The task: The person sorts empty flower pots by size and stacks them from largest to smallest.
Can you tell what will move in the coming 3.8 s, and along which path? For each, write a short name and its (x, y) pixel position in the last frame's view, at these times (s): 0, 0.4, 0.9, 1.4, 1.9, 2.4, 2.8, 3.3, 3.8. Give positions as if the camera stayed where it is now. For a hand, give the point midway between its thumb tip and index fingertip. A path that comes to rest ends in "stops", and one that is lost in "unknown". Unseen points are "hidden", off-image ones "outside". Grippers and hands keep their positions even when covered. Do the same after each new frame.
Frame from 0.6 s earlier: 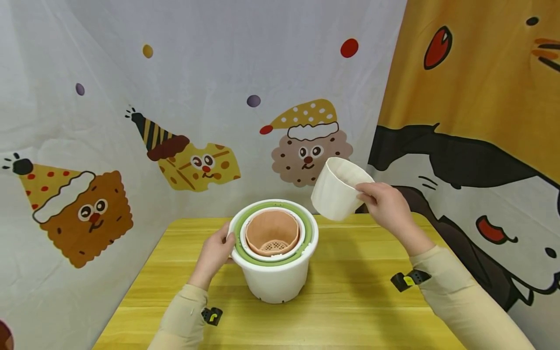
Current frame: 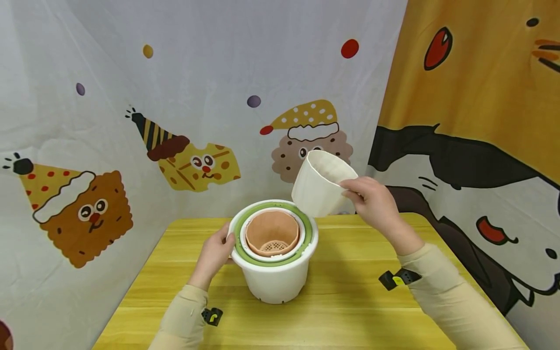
small cream ribbed flower pot: (322, 184) (306, 189) (290, 196) (282, 205) (277, 213) (273, 217) (272, 220) (271, 224) (272, 225)
right hand: (345, 191) (329, 198) (311, 204) (301, 211) (297, 218) (293, 224) (291, 227) (289, 233) (288, 237)

